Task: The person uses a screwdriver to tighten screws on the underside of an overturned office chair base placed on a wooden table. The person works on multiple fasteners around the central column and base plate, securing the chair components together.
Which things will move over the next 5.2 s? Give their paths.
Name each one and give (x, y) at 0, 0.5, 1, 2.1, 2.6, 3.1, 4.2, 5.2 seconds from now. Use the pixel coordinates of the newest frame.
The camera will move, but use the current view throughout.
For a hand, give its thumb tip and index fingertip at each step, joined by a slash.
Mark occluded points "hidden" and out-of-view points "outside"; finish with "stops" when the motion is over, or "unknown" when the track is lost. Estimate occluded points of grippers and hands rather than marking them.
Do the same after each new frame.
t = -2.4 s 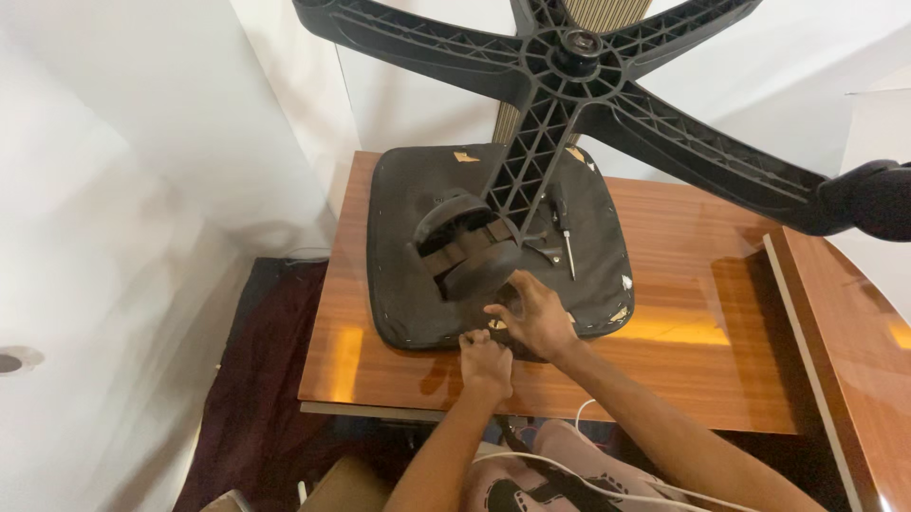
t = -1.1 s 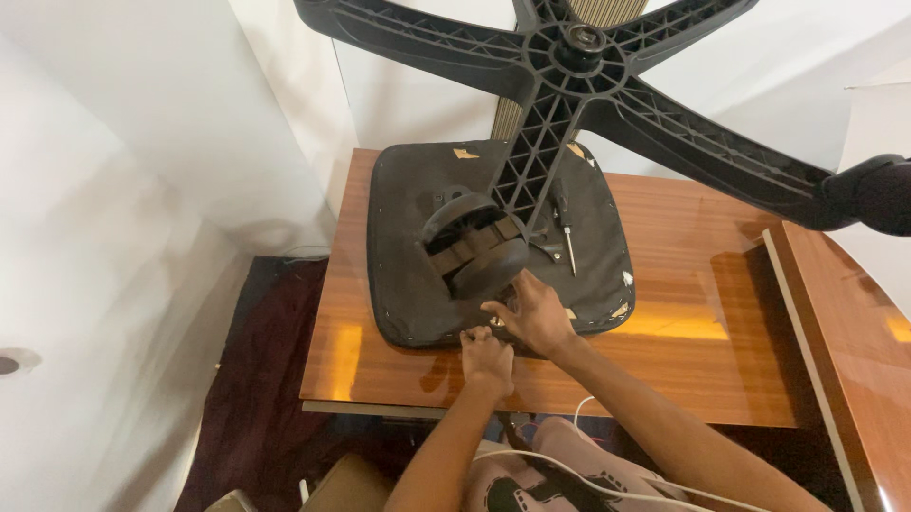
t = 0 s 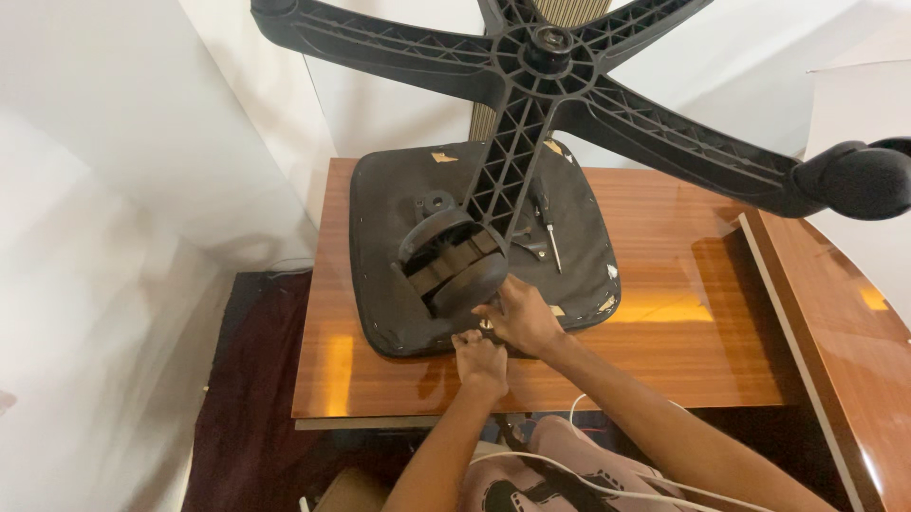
left hand: (496, 380)/(488, 358) (496, 378)/(489, 358) (497, 380)/(491, 344) (501, 382)/(495, 339) (503, 383)/(496, 333) (501, 378)/(493, 326) (493, 381)/(483, 347) (496, 383)/(491, 343)
right hand: (480, 309)/(487, 285) (485, 308)/(494, 279) (485, 310)/(490, 275) (477, 313)/(489, 289) (481, 314)/(497, 272) (480, 322)/(482, 278) (492, 304)/(511, 254) (494, 302)/(500, 255)

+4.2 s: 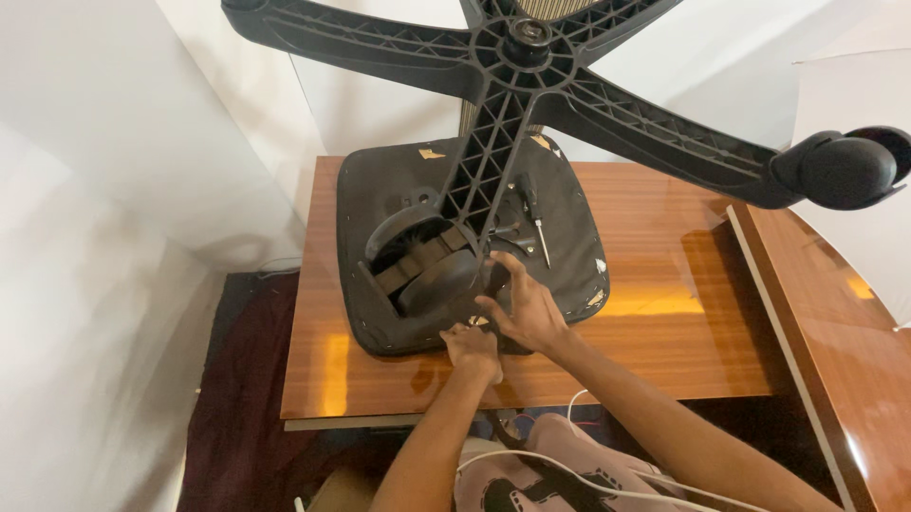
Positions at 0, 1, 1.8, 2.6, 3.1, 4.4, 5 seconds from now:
right hand: (481, 301)/(499, 251) (483, 300)/(488, 252) (474, 309)/(486, 261) (468, 310)/(478, 286) (475, 303)/(485, 273) (478, 306)/(492, 256) (487, 305)/(503, 249)

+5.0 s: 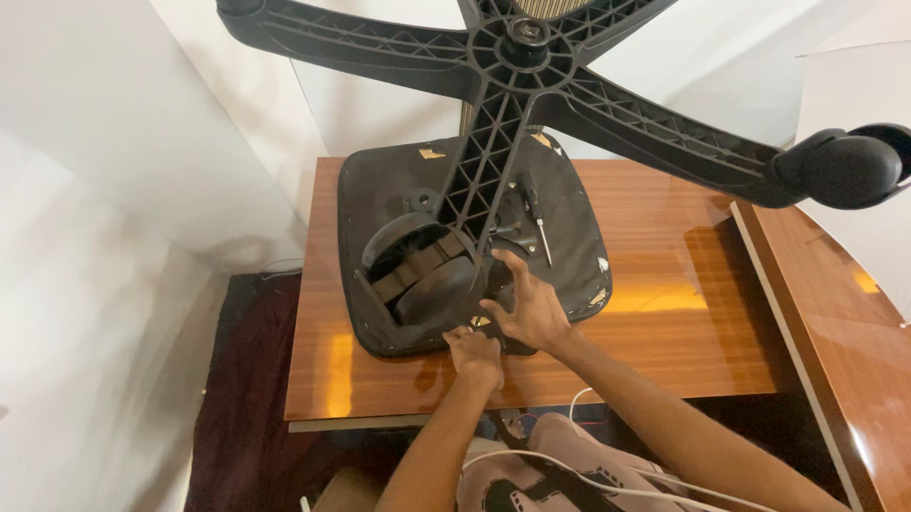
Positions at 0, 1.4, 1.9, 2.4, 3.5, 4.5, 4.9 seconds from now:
black chair adjustment lever with handle: (500, 296) (485, 297) stops
left hand: (489, 387)/(485, 347) (487, 381)/(482, 347) (488, 379)/(483, 337) (486, 381)/(483, 342) (488, 385)/(482, 347) (490, 384)/(483, 355) (493, 355)/(481, 331)
right hand: (487, 305)/(502, 249) (470, 304)/(481, 268) (479, 306)/(479, 279) (482, 308)/(488, 257) stops

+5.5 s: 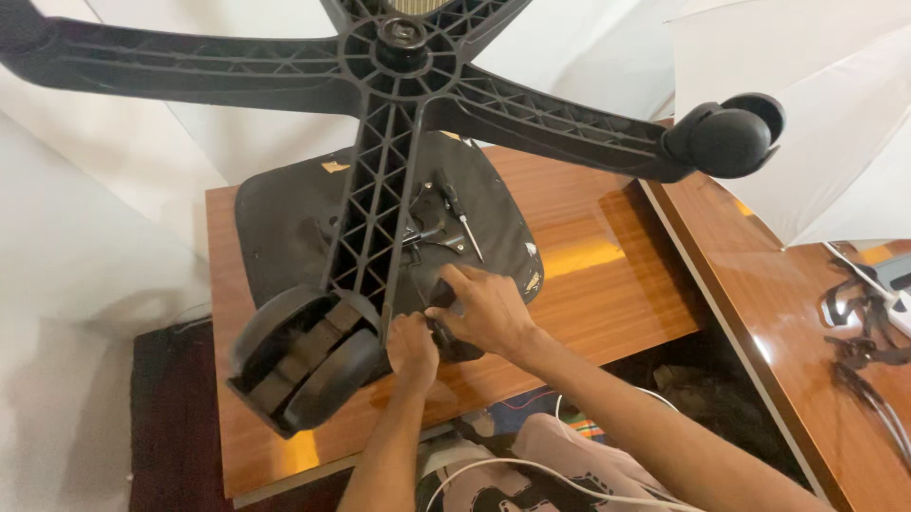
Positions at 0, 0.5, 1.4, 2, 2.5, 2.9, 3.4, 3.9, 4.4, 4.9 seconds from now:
black chair adjustment lever with handle: (443, 324) (436, 332) (431, 337) (435, 349) (425, 351) (426, 358) (432, 359) (416, 343) (424, 356) (424, 359)
left hand: (423, 329)/(421, 332) (426, 344)/(418, 326) (417, 346)/(409, 327) (424, 347)/(400, 321) (426, 340)/(416, 330) (432, 346)/(422, 342) (435, 342)/(423, 336) (433, 334)/(419, 321) (427, 336)/(416, 326) (427, 336)/(409, 336)
right hand: (433, 313)/(448, 281) (417, 305)/(446, 294) (436, 324)/(434, 306) (431, 324)/(451, 316) (418, 321)/(445, 318) (404, 334)/(408, 306) (417, 315)/(407, 291) (413, 351)/(423, 336) (436, 350)/(426, 336) (419, 332)/(435, 327)

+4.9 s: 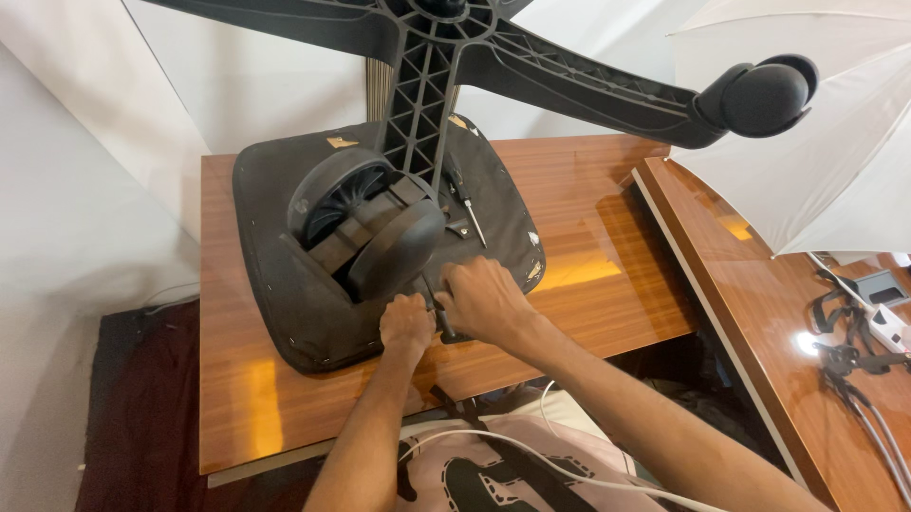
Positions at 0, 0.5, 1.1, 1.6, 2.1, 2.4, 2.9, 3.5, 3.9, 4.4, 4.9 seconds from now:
black chair adjustment lever with handle: (444, 321) (440, 321) (435, 299) (442, 308) (445, 313) (441, 318) (440, 313) (444, 317) (442, 320) (431, 307) (439, 312)
left hand: (434, 315)/(416, 315) (432, 322)/(414, 319) (431, 326)/(418, 310) (435, 313)/(419, 313) (420, 323)/(414, 314) stops
right hand: (440, 294)/(456, 290) (441, 301)/(461, 284) (437, 308)/(451, 283) (449, 307)/(440, 295) (453, 317)/(448, 303) (442, 298)/(473, 301) (444, 312)/(440, 291) (453, 306)/(445, 289) (435, 289)/(459, 299) (426, 306)/(441, 295) (442, 303)/(437, 284)

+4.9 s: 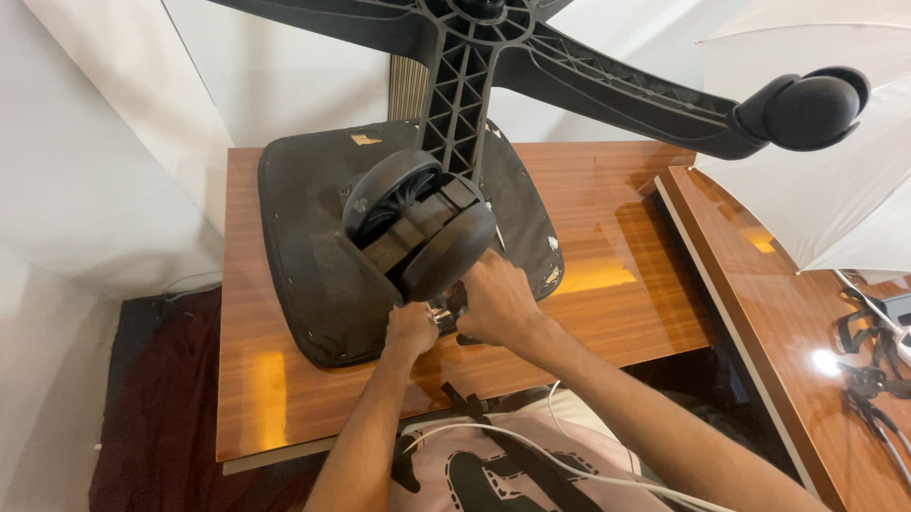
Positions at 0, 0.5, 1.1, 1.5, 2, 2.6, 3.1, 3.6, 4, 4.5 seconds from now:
right hand: (460, 304)/(456, 284) (465, 302)/(471, 292) (455, 294)/(471, 297) (459, 309)/(463, 293) (470, 317)/(466, 305) (459, 298)/(463, 284) (451, 291)/(478, 283) (455, 306)/(451, 285) (447, 293)/(480, 292) (475, 298)/(475, 278)

